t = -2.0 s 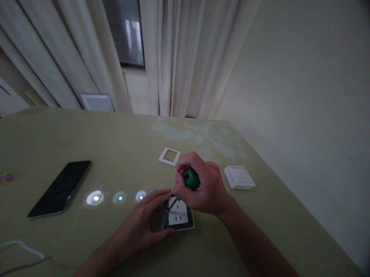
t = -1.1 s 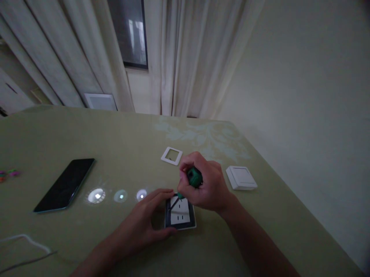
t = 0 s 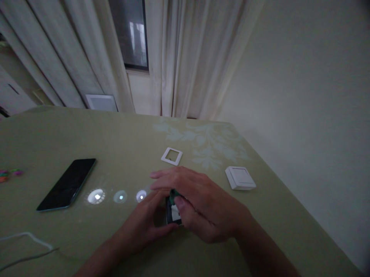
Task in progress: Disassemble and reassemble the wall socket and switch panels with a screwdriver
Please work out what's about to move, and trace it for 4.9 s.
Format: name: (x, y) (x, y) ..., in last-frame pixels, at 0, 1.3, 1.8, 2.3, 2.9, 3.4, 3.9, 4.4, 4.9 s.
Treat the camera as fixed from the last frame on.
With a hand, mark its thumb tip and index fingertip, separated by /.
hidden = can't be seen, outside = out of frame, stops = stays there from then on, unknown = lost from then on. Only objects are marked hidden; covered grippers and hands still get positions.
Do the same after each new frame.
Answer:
green-handled screwdriver: (173, 196) (168, 192) (169, 196) (170, 191) (173, 185) (178, 182) (208, 194) (234, 204) (234, 204)
black and white wall socket with back box: (176, 212) (175, 210) (176, 210) (177, 210) (177, 208) (178, 206) (176, 206) (175, 204) (175, 207)
right hand: (170, 205)/(151, 193) (167, 201)/(146, 178) (172, 209)/(147, 187) (166, 201)/(150, 177) (174, 196)/(157, 166) (176, 191)/(166, 162) (175, 218)/(173, 189) (182, 218)/(178, 196) (179, 226)/(178, 197)

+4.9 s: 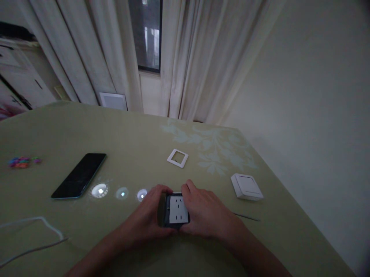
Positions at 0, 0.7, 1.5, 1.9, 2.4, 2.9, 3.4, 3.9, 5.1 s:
green-handled screwdriver: (242, 215) (242, 215) hidden hidden hidden hidden hidden hidden (191, 190)
left hand: (172, 229)/(172, 195) (173, 228)/(177, 194) (174, 221)/(169, 184) (171, 226)/(174, 188) (169, 232)/(172, 186) (171, 220)/(170, 183) (172, 219)/(169, 182) (172, 224)/(171, 184) (174, 233)/(179, 198)
right hand: (181, 228)/(182, 199) (185, 234)/(182, 199) (184, 228)/(179, 192) (186, 230)/(181, 193) (184, 230)/(179, 193) (184, 227)/(181, 191) (185, 228)/(179, 191) (183, 227)/(180, 192) (197, 176)/(195, 178)

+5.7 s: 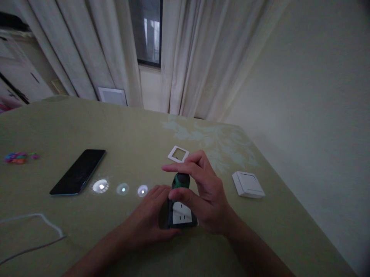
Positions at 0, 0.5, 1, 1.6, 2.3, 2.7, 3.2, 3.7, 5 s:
green-handled screwdriver: (180, 183) (180, 185) (198, 176) (198, 180) hidden hidden hidden hidden hidden
black and white wall socket with back box: (182, 212) (182, 212) (182, 210) (184, 209) (184, 204) (184, 206) (182, 202) stops
right hand: (169, 197)/(165, 173) (180, 190)/(165, 168) (202, 175)/(201, 140) (183, 182)/(180, 179) (192, 227)/(187, 195) (194, 225)/(186, 197) (194, 218)/(184, 192) (191, 219)/(183, 191) (186, 223)/(180, 192)

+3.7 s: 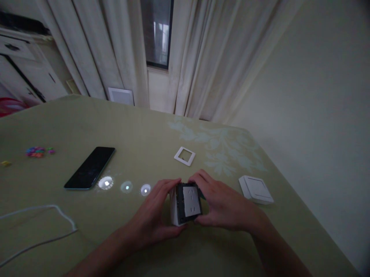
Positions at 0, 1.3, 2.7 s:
left hand: (179, 221)/(181, 182) (180, 216)/(182, 186) (178, 223)/(189, 197)
right hand: (198, 221)/(190, 192) (192, 224)/(186, 193) (204, 165)/(201, 167)

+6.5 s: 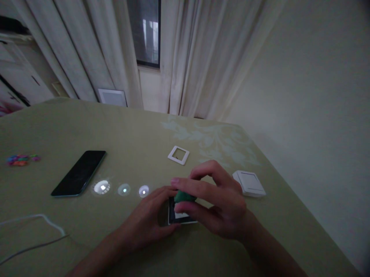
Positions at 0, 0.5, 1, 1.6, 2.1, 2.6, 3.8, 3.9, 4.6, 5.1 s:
green-handled screwdriver: (183, 197) (179, 197) (180, 193) (183, 194) (181, 192) (183, 200) (183, 187) (185, 188) (186, 179) (182, 189)
black and white wall socket with back box: (182, 212) (182, 209) (182, 208) (181, 209) (182, 208) (179, 208) (182, 203) stops
left hand: (177, 223)/(183, 195) (175, 223)/(183, 195) (173, 222)/(181, 197) (173, 219)/(182, 198) (174, 220)/(183, 200) (174, 217)/(182, 200) (175, 214)/(180, 193) (175, 214)/(180, 192) stops
right hand: (181, 205)/(172, 181) (187, 202)/(169, 179) (188, 197)/(170, 175) (182, 202)/(170, 176) (186, 198)/(171, 176) (177, 216)/(167, 189) (182, 196)/(168, 176) (180, 199)/(173, 181) (184, 188)/(176, 158) (180, 199)/(168, 171)

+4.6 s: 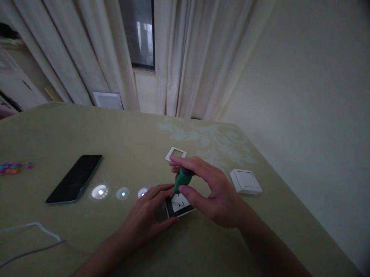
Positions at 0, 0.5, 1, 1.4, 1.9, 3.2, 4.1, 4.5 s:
green-handled screwdriver: (182, 180) (178, 189) (176, 185) (177, 189) (217, 161) (220, 190) (193, 196) (182, 189)
black and white wall socket with back box: (180, 202) (179, 204) (180, 203) (179, 205) (177, 199) (187, 213) (185, 214) (183, 214)
left hand: (172, 214)/(177, 192) (174, 212)/(177, 193) (172, 216)/(177, 194) (173, 214)/(178, 194) (170, 216)/(172, 182) (181, 233)/(181, 192) (178, 234)/(182, 196) (177, 230)/(180, 196)
right hand: (180, 189)/(171, 160) (176, 200)/(163, 173) (181, 194)/(165, 170) (170, 202)/(170, 181) (208, 168)/(198, 144) (240, 181)/(235, 200) (189, 204)/(190, 196) (169, 211)/(166, 184)

